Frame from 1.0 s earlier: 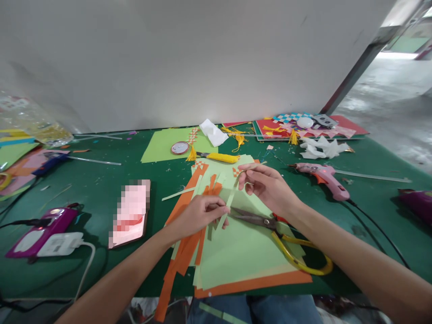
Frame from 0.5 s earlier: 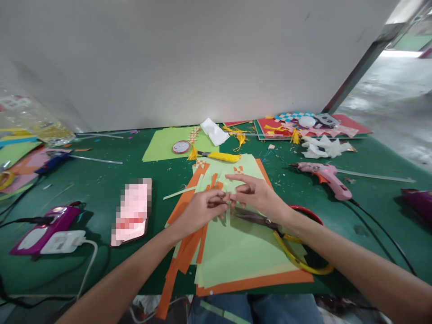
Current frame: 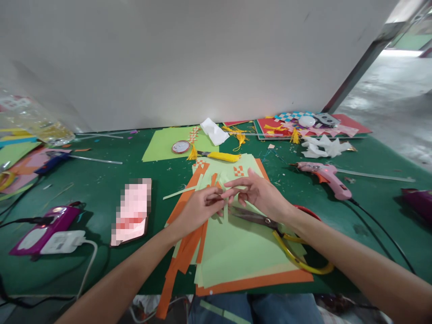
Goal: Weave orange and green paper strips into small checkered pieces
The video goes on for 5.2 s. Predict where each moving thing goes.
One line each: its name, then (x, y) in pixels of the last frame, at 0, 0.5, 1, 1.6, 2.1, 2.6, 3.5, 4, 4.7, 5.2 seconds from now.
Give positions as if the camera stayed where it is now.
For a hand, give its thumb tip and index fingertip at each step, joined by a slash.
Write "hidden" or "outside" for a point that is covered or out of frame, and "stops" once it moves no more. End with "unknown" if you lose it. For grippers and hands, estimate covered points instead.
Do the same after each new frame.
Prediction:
light green paper strip: (227, 198) (226, 199) (228, 199) (230, 195) (236, 188) (236, 188) (236, 188) (238, 185) (240, 188) (243, 190)
left hand: (229, 203)/(229, 201) (226, 198)/(222, 196) (227, 199)/(224, 189) (228, 199)/(228, 183) (234, 207)/(235, 194) (234, 207)/(240, 213) (236, 210)/(238, 216) (236, 212)/(239, 217) (236, 211)/(238, 218) (235, 208)/(238, 220)
right hand: (243, 173)/(227, 188) (230, 192)/(233, 194) (225, 206)/(234, 202) (227, 203)/(236, 201) (231, 195)/(238, 196) (229, 199)/(238, 200) (227, 200)/(238, 203) (228, 207)/(238, 208) (228, 211)/(241, 216) (230, 216)/(238, 213)

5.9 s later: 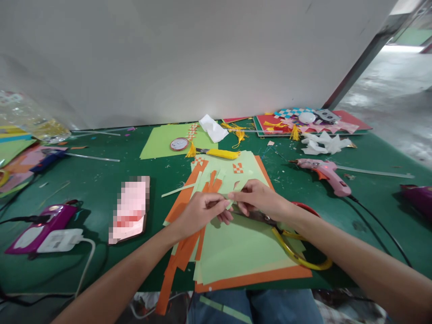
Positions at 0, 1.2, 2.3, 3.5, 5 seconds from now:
light green paper strip: (232, 194) (228, 204) (230, 199) (228, 196) (226, 196)
left hand: (232, 202)/(232, 215) (226, 207)/(225, 215) (227, 200)/(228, 198) (225, 200)/(228, 195) (221, 194)/(223, 189)
right hand: (226, 196)/(244, 212) (226, 204)/(229, 204) (230, 208)/(238, 208) (229, 200)/(234, 204) (230, 194)/(236, 204)

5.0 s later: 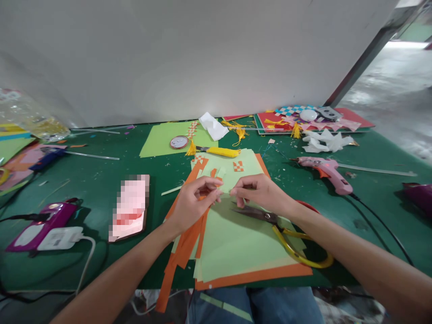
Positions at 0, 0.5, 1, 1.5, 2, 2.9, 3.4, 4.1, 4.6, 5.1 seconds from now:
left hand: (221, 192)/(223, 187) (221, 191)/(223, 188) (222, 194)/(223, 189) (224, 197)/(225, 189) (227, 199)/(227, 192) (226, 195)/(223, 203) (225, 195)/(225, 200) (224, 195)/(226, 199) (224, 195)/(225, 199) (223, 193)/(222, 201)

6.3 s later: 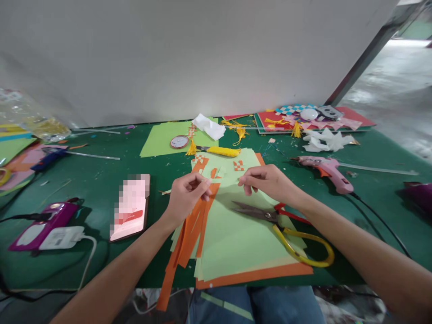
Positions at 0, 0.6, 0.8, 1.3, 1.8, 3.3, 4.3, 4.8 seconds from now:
right hand: (239, 179)/(245, 192) (241, 178)/(246, 190) (239, 180)/(248, 191) (240, 179)/(248, 191) (240, 177)/(246, 191) (244, 177)/(248, 185) (244, 176)/(248, 183) (245, 178)/(252, 185)

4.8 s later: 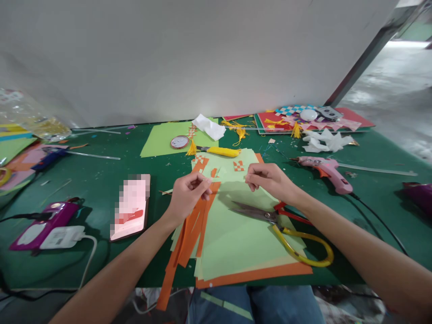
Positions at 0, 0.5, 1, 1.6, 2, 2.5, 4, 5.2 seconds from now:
light green paper strip: (227, 179) (228, 180) (228, 198) (230, 193) (232, 185) hidden hidden hidden
narrow orange paper strip: (205, 217) (205, 217) (205, 217) (205, 217) (205, 217) (203, 217) (208, 201) (210, 198)
left hand: (210, 180)/(208, 190) (211, 182)/(209, 192) (222, 199)/(220, 206) (215, 188)/(214, 197) (206, 179)/(207, 184) (210, 192)/(213, 191) (204, 188)/(212, 181) (215, 187)/(214, 181)
right hand: (245, 178)/(252, 185) (250, 162)/(249, 174) (234, 199)/(236, 200) (241, 194)/(241, 198) (241, 189)/(238, 190) stops

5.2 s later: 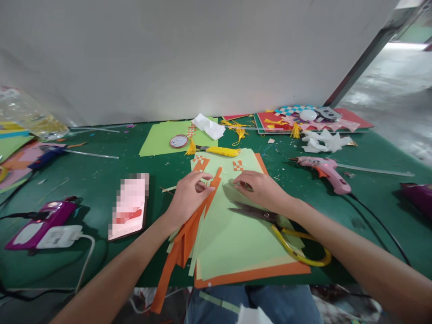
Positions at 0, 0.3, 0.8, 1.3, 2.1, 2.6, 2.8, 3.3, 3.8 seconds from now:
narrow orange paper strip: (209, 198) (210, 197) (211, 195) (217, 192) (227, 196) (243, 173) (239, 178) (231, 176) (228, 180)
left hand: (214, 187)/(213, 180) (209, 189)/(210, 185) (203, 189)/(210, 183) (219, 184)/(218, 180) (238, 181)/(236, 178) (238, 182)/(238, 187) (240, 185)/(240, 192) (234, 180)/(235, 183) (233, 181)/(231, 184)
right hand: (238, 186)/(235, 187) (238, 186)/(235, 187) (237, 186)/(234, 187) (235, 180)/(233, 184) (242, 167)/(247, 181) (262, 147)/(259, 150) (268, 141)/(252, 148) (238, 176)/(238, 176) (233, 187)/(238, 191)

